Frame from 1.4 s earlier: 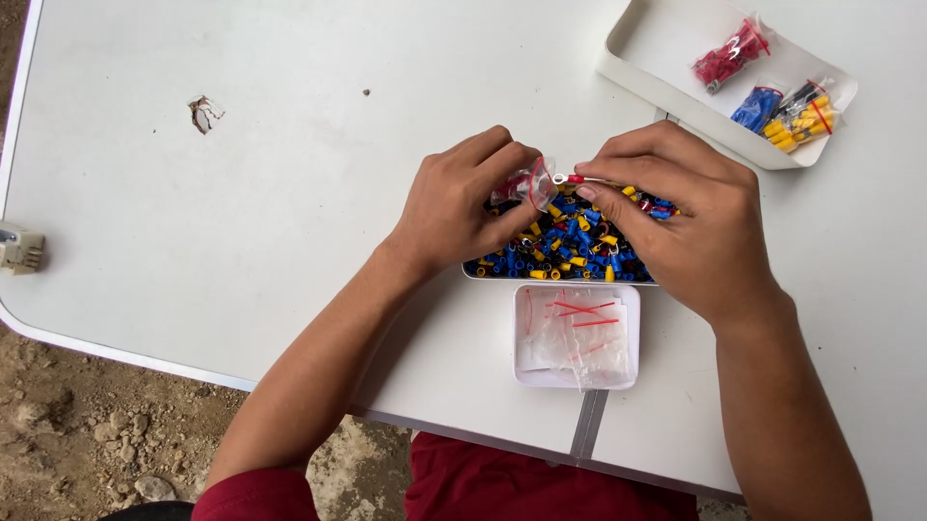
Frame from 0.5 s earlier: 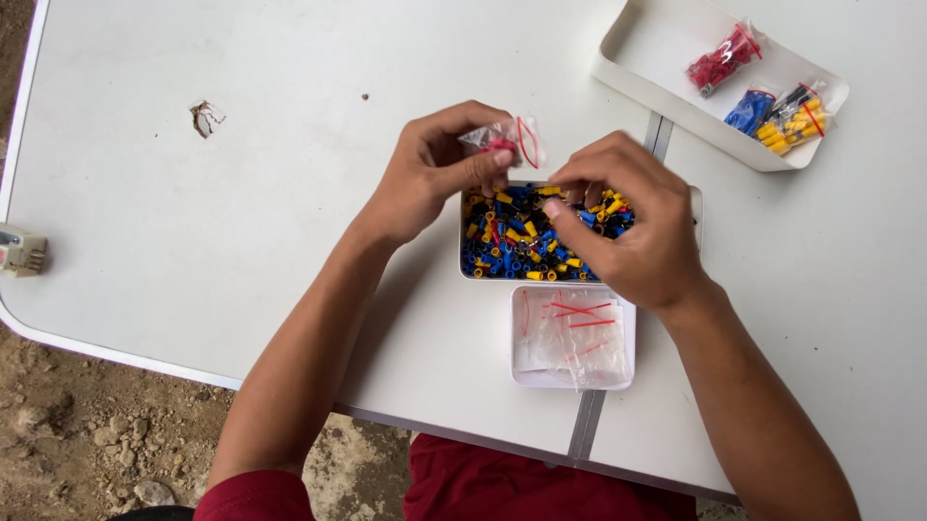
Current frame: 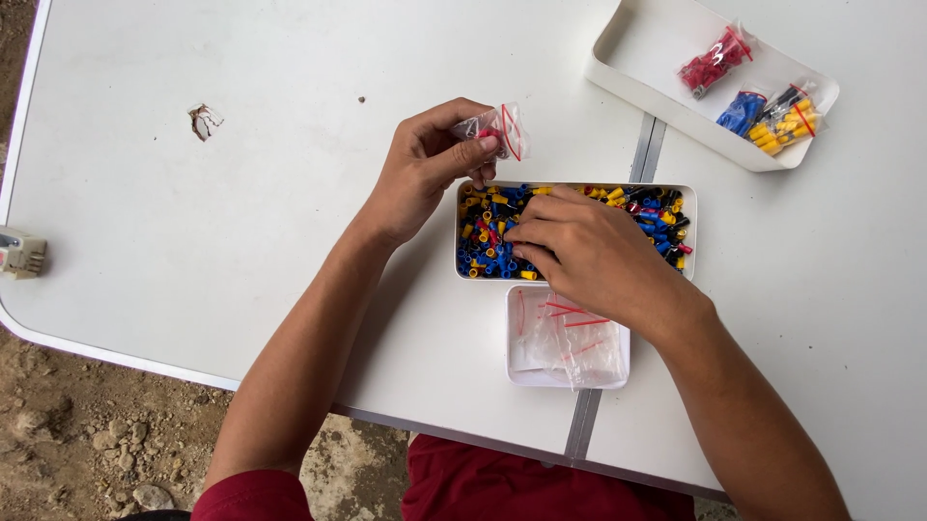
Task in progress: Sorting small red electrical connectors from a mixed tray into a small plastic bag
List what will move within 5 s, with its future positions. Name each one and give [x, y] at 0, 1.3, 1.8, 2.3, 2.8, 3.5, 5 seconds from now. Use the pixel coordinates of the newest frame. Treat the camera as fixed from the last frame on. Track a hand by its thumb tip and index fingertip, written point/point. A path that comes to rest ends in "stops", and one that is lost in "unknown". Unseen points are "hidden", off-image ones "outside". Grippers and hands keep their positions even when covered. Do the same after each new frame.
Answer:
small clear zip bag of red connectors: [494, 133] [505, 160] [479, 132] [482, 132] [500, 157] [511, 173] [506, 185]
left hand: [495, 140]/[504, 138] [530, 183]/[538, 148] [513, 156]/[511, 127] [514, 156]/[514, 130] [526, 189]/[533, 152] [527, 199]/[542, 172] [533, 216]/[542, 189]
right hand: [514, 247]/[509, 240] [572, 184]/[558, 161] [509, 244]/[503, 241] [518, 247]/[501, 235] [561, 177]/[564, 161] [546, 179]/[548, 169] [539, 190]/[533, 183]

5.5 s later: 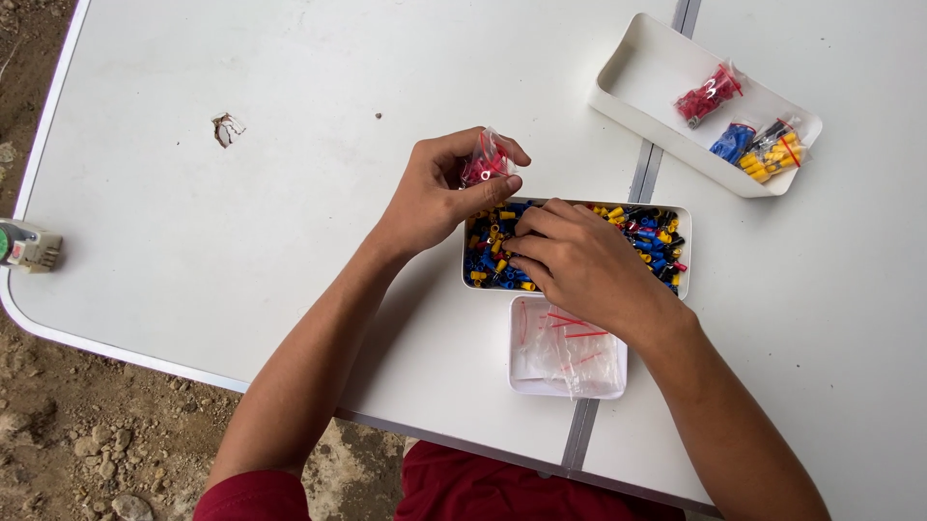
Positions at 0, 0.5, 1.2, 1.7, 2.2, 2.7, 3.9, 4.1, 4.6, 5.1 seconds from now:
small clear zip bag of red connectors: [485, 161] [485, 161] [486, 162] [485, 162] [487, 161] [486, 161] [508, 187] [513, 196] [481, 152] [482, 156]
left hand: [519, 187]/[521, 171] [518, 186]/[523, 169] [520, 190]/[525, 173] [521, 189]/[525, 172] [516, 190]/[521, 172] [517, 189]/[519, 173] [533, 211]/[535, 196] [532, 217]/[534, 203] [510, 174]/[516, 152] [514, 179]/[519, 158]
right hand: [516, 255]/[511, 254] [513, 253]/[512, 248] [513, 259]/[515, 248] [509, 260]/[511, 248] [508, 250]/[511, 241] [531, 253]/[526, 251] [545, 203]/[551, 187] [539, 198]/[538, 187] [531, 246]/[521, 241] [531, 250]/[536, 249]

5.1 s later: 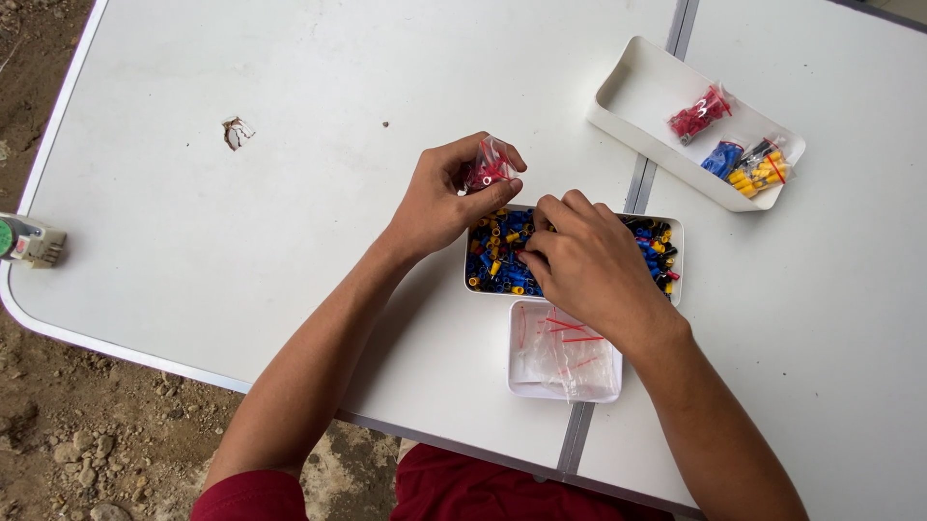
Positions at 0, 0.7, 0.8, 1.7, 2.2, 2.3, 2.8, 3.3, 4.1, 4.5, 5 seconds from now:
small clear zip bag of red connectors: [487, 165] [498, 175] [505, 190] [540, 198] [540, 187] [526, 186] [548, 186] [549, 200] [545, 206] [546, 200] [531, 210]
small red connector: hidden [535, 220] [566, 184] hidden hidden hidden hidden hidden hidden hidden hidden
left hand: [516, 188]/[522, 168] [523, 194]/[520, 176] [530, 209]/[529, 194] [530, 211]/[551, 192] [538, 205]/[552, 166] [538, 205]/[551, 166] [539, 224]/[561, 156] [545, 232]/[566, 202] [550, 219]/[570, 196] [546, 210]/[572, 191] [527, 187]/[569, 182]
right hand: [531, 257]/[536, 256] [546, 225]/[538, 212] [571, 187]/[570, 172] [569, 196]/[563, 179] [568, 209]/[559, 189] [576, 194]/[568, 177] [582, 187]/[576, 177] [575, 215]/[567, 195] [562, 230]/[554, 224] [560, 226]/[556, 207] [549, 230]/[539, 222]

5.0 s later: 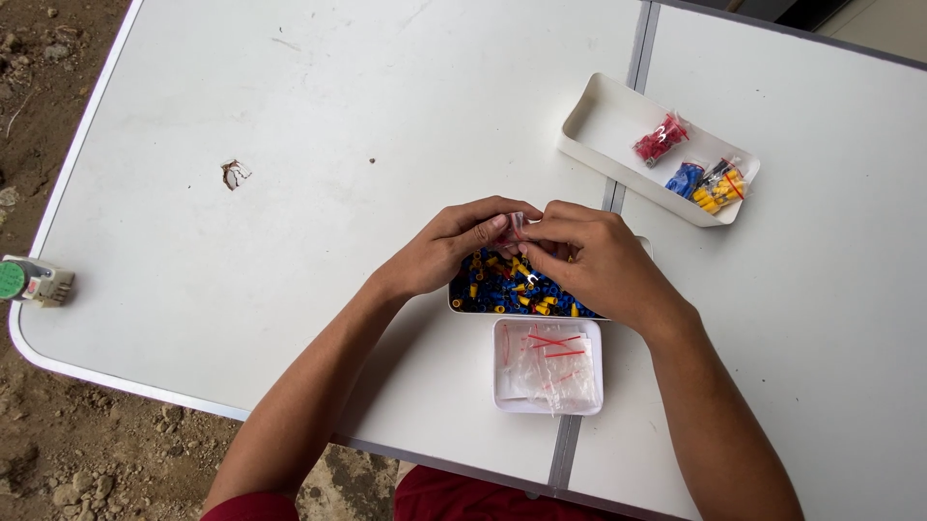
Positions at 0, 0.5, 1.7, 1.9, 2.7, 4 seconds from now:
small clear zip bag of red connectors: [508, 233] [512, 217] [516, 209] [511, 217] [480, 191] [511, 221]
left hand: [503, 212]/[542, 205] [499, 237]/[533, 203] [505, 205]/[524, 187] [506, 205]/[532, 195] [482, 225]/[479, 163] [526, 247]/[533, 203]
right hand: [526, 250]/[517, 244] [533, 232]/[526, 227] [535, 228]/[526, 215] [525, 241]/[515, 226] [498, 273]/[498, 257] [545, 224]/[534, 214]

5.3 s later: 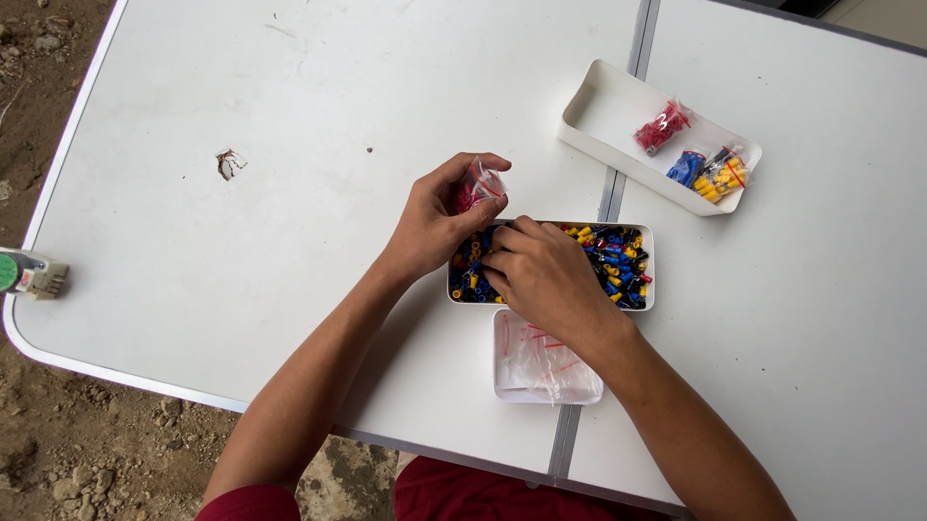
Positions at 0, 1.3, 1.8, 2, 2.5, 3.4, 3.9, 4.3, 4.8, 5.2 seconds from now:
small clear zip bag of red connectors: [478, 187] [496, 212] [467, 182] [467, 182] [469, 183] [479, 193] [467, 186] [500, 221] [472, 188] [473, 189]
small red connector: hidden hidden hidden hidden hidden hidden [478, 263] [517, 223] hidden hidden
left hand: [505, 204]/[507, 166] [520, 225]/[516, 197] [494, 191]/[487, 177] [494, 190]/[488, 176] [493, 193]/[486, 176] [505, 206]/[500, 193] [496, 199]/[482, 186] [515, 235]/[513, 208] [498, 203]/[490, 187] [498, 202]/[491, 187]
right hand: [489, 272]/[489, 268] [530, 227]/[514, 215] [464, 267]/[466, 266] [470, 271]/[467, 263] [486, 257]/[492, 255] [503, 241]/[498, 229] [476, 264]/[479, 262] [529, 223]/[523, 221] [517, 266]/[520, 262] [518, 268]/[520, 256]

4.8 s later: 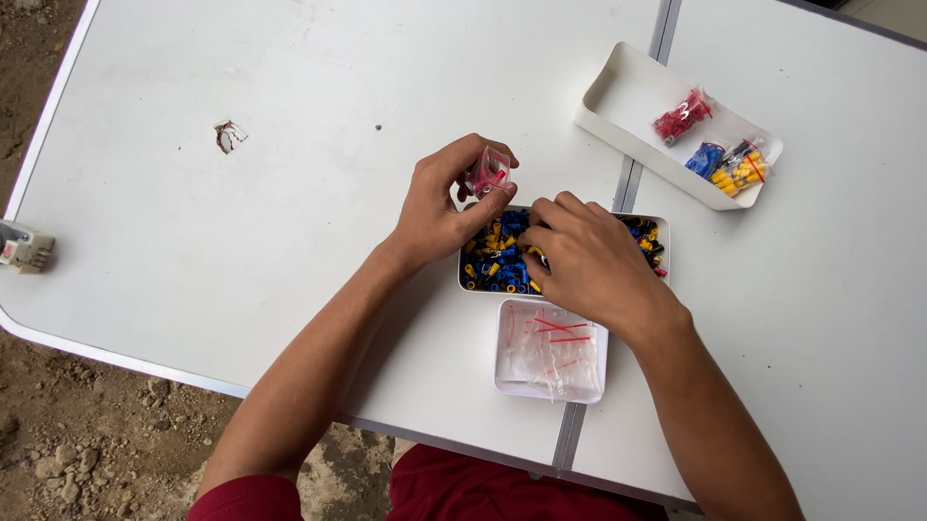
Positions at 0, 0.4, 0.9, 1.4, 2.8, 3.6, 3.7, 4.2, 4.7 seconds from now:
small clear zip bag of red connectors: [487, 172] [489, 174] [489, 172] [489, 173] [498, 186] [519, 211] [519, 213] [512, 204] [506, 199]
left hand: [514, 189]/[506, 172] [515, 188]/[507, 172] [515, 188]/[509, 171] [514, 188]/[509, 172] [519, 206]/[514, 177] [536, 228]/[531, 198] [537, 230]/[533, 199] [532, 225]/[529, 192] [528, 217]/[524, 186]
right hand: [528, 256]/[531, 251] [529, 257]/[531, 245] [532, 276]/[528, 266] [534, 268]/[539, 259] [540, 283]/[536, 271] [563, 214]/[557, 201] [554, 215]/[544, 204] [559, 216]/[550, 213] [551, 304]/[560, 292]

